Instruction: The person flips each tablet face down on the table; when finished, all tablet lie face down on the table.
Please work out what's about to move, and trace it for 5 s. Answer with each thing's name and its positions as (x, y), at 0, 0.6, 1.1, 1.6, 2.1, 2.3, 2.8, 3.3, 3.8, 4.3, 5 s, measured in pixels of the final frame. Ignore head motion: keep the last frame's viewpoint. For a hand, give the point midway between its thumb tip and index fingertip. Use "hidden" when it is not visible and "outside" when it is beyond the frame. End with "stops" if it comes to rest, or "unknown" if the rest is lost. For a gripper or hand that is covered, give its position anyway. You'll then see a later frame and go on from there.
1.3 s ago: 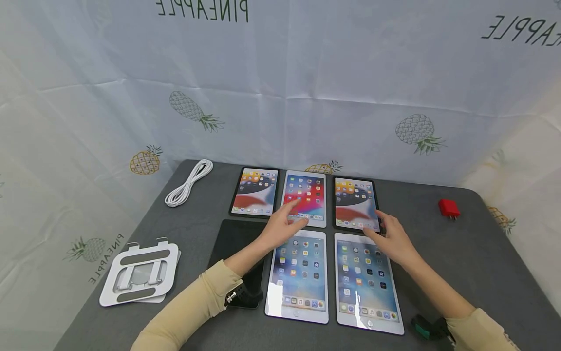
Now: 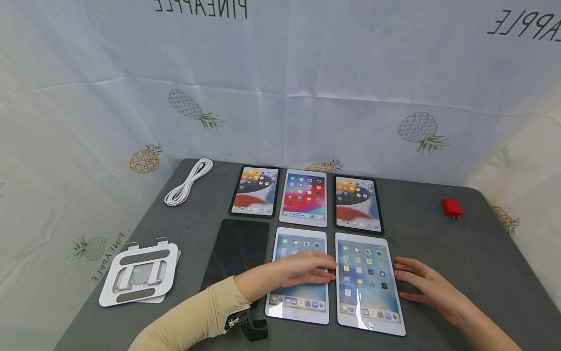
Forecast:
white and gold tablet: (366, 281) (366, 281) (367, 280) (371, 285) (380, 273) (373, 271) (355, 265) (346, 265) (342, 269) (346, 270) (358, 277)
left hand: (336, 267) (337, 277) (338, 281) (343, 285) (358, 274) (361, 264) (355, 243) (345, 246) (330, 252) (326, 257) (336, 267)
right hand: (399, 269) (398, 270) (398, 272) (396, 267) (395, 245) (384, 240) (357, 247) (354, 263) (364, 271) (371, 275) (386, 283)

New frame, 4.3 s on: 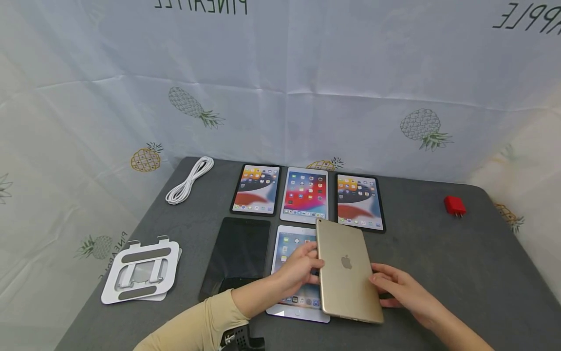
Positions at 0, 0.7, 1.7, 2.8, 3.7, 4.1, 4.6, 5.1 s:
white and gold tablet: (347, 269) (360, 276) (368, 277) stops
left hand: (328, 256) (337, 265) (343, 276) (347, 281) (352, 285) (349, 283) (331, 270) (300, 256)
right hand: (373, 274) (388, 282) (400, 283) (398, 282) (399, 282) (396, 277) (367, 261) (342, 256)

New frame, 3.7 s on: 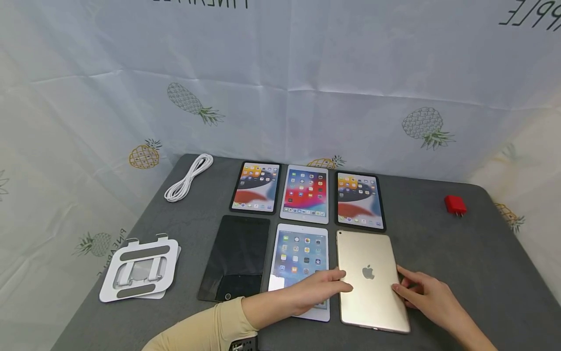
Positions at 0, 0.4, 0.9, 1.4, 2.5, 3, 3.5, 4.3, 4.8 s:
white and gold tablet: (301, 270) (301, 270) (301, 270) (301, 270) (301, 270) (300, 270) (303, 272) (316, 268) (303, 263)
left hand: (352, 284) (349, 283) (331, 269) (300, 255) (277, 250) (278, 252) (285, 256) (311, 258) (301, 246)
right hand: (399, 282) (396, 276) (367, 260) (342, 256) (332, 255) (333, 254) (330, 256) (332, 242) (306, 249)

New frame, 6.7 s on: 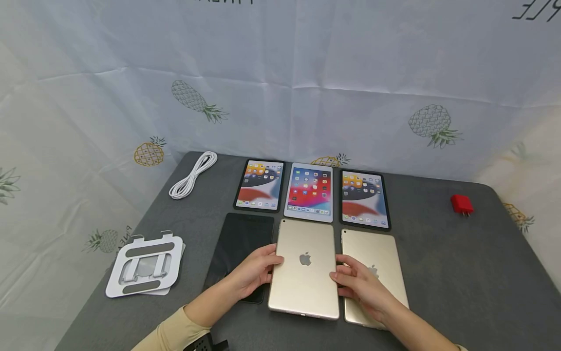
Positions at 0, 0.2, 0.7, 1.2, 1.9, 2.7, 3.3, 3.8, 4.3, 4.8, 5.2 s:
left hand: (287, 255) (283, 256) (280, 260) (279, 261) (282, 264) (287, 277) (285, 267) (259, 243) (229, 231) (216, 240) (218, 242)
right hand: (332, 268) (335, 267) (334, 265) (330, 270) (328, 271) (329, 272) (326, 265) (301, 254) (281, 255) (275, 253) (274, 251)

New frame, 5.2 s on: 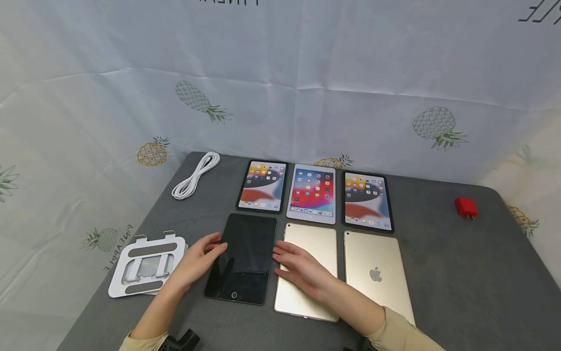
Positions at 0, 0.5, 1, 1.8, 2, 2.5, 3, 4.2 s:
black and gray tablet: (244, 256) (244, 256) (243, 256) (241, 255) (239, 253) (234, 250) (226, 248) (244, 250)
left hand: (221, 242) (220, 241) (222, 242) (247, 253) (249, 254) (240, 249) (216, 239) (217, 245)
right hand: (277, 252) (277, 250) (276, 250) (264, 246) (259, 245) (252, 245) (258, 254) (267, 265)

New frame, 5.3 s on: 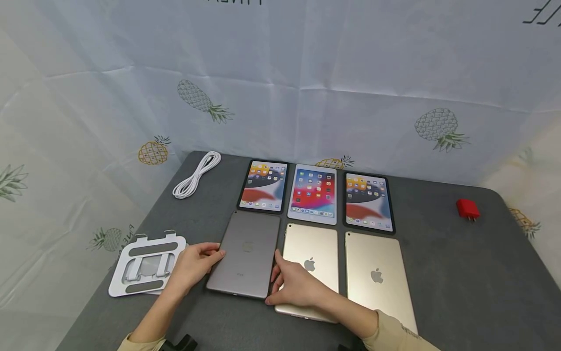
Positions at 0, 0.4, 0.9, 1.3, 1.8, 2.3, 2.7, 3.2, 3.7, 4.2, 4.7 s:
left hand: (219, 252) (218, 254) (219, 255) (219, 255) (221, 257) (229, 251) (257, 253) (290, 253) (320, 250) (340, 240) (350, 226)
right hand: (269, 276) (268, 277) (269, 278) (269, 278) (266, 274) (271, 270) (297, 261) (334, 249) (364, 241) (388, 232) (400, 227)

